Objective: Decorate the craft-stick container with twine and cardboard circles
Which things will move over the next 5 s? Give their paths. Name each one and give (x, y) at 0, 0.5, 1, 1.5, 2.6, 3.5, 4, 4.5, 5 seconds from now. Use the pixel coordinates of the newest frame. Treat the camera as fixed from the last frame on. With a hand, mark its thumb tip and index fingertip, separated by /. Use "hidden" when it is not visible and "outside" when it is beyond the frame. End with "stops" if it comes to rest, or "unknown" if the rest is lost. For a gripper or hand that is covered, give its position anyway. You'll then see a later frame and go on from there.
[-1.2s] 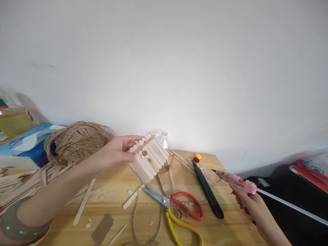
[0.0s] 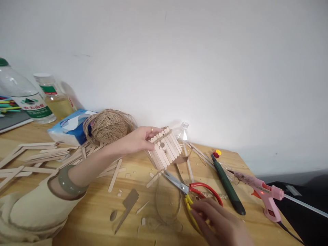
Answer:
craft-stick container: (165, 149) (153, 150) (152, 151) (153, 144) (157, 141) (160, 143) (160, 143) (160, 143) (157, 139)
cut length of twine: (168, 225) (167, 212) (165, 199) (164, 184) hidden (169, 191) (168, 192) (168, 193) (166, 198)
left hand: (158, 150)/(171, 136) (144, 151)/(154, 139) (143, 153)/(151, 139) (145, 149)/(152, 131) (155, 153)/(156, 124) (153, 158)/(157, 126) (155, 151)/(160, 128) (154, 152)/(160, 129) (150, 147)/(155, 126)
right hand: (186, 206)/(183, 211) (163, 187)/(159, 193) (163, 191)/(158, 196) (163, 170)/(162, 163) (170, 153)/(165, 148) (161, 161)/(158, 162) (160, 162)/(157, 162) (159, 162)/(156, 163) (162, 163)/(157, 161)

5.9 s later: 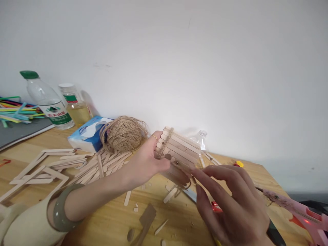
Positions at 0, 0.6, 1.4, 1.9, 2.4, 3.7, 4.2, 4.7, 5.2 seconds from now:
craft-stick container: (179, 154) (180, 159) (187, 158) (187, 160) hidden (175, 147) (180, 155) (173, 166) (172, 176)
cut length of twine: (188, 183) (182, 170) (201, 194) (207, 196) (202, 199) (197, 176) (193, 172) (176, 180) (172, 189)
left hand: (171, 162)/(177, 140) (172, 155)/(173, 135) (178, 188)/(175, 142) (180, 184)/(169, 137) unknown
right hand: (199, 182)/(189, 173) (194, 185)/(182, 175) (189, 174)/(186, 181) (192, 177)/(188, 181) (191, 174)/(186, 182) (197, 167)/(198, 173) (190, 169)/(196, 174) (177, 177)/(187, 188) (174, 186)/(183, 202)

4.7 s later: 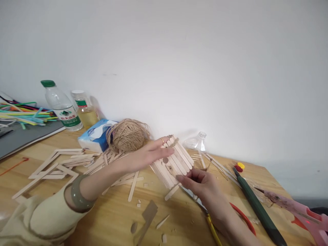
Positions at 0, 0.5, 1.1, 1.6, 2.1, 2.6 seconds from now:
craft-stick container: (172, 163) (172, 173) (175, 173) (176, 171) (175, 182) (175, 182)
cut length of twine: (175, 176) (172, 185) (173, 183) (175, 182) (178, 198) (180, 201)
left hand: (173, 149)/(178, 144) (167, 159)/(170, 158) (171, 152)/(171, 159) (170, 167)/(174, 157) (173, 179)/(175, 167) (171, 159)/(177, 163)
right hand: (177, 173)/(185, 184) (174, 182)/(182, 197) (176, 182)/(182, 197) (176, 182)/(182, 197) (183, 199)/(186, 211) (183, 200)/(185, 211)

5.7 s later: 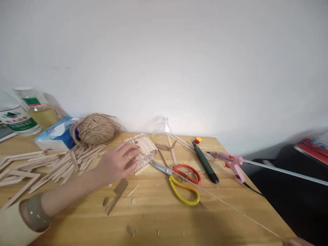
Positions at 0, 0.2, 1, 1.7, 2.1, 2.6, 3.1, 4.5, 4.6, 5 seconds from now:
craft-stick container: (142, 152) (142, 156) (142, 165) (136, 149) (137, 141) (138, 142) (139, 144) (135, 144) stops
cut length of twine: hidden hidden hidden (143, 159) (145, 151) (142, 152) (144, 152) (141, 146) stops
left hand: (135, 158)/(140, 153) (134, 159)/(138, 154) (137, 169)/(138, 158) (133, 161)/(137, 152) (135, 155)/(138, 148) (134, 154)/(138, 152) (134, 157)/(140, 155) (134, 162)/(141, 156) (135, 164)/(141, 159) (135, 165)/(142, 154)

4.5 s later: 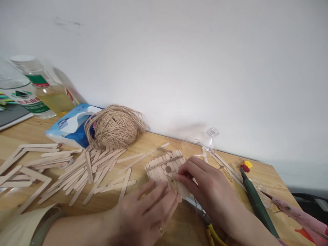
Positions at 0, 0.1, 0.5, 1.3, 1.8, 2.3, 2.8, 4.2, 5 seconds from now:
cut length of twine: (177, 183) (177, 184) (177, 186) (178, 189) (176, 188) (181, 196) (185, 197) (182, 216) (182, 217)
left hand: (167, 216)/(177, 205) (167, 219)/(175, 208) (167, 217)/(178, 200) (171, 220)/(182, 206) (173, 229)/(183, 208) (168, 219)/(179, 204) (170, 213)/(178, 201) (167, 218)/(179, 204) (168, 216)/(180, 200)
right hand: (180, 174)/(182, 182) (179, 173)/(182, 180) (183, 175)/(182, 182) (180, 181)/(177, 183) (181, 182)/(177, 184) (185, 183)/(177, 184) (191, 190)/(192, 197) (190, 177)/(181, 176) (181, 177)/(180, 182)

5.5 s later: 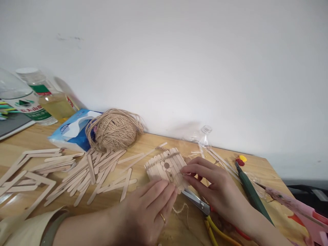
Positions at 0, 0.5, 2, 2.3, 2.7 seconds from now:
cut length of twine: (179, 206) (177, 215) (178, 193) stops
left hand: (166, 209)/(177, 194) (161, 213)/(172, 202) (160, 206)/(176, 196) (164, 203)/(177, 196) (163, 206)/(176, 195)
right hand: (187, 174)/(181, 176) (184, 175)/(178, 177) (194, 200)/(178, 191) (192, 201)/(179, 192) (191, 199)/(178, 188)

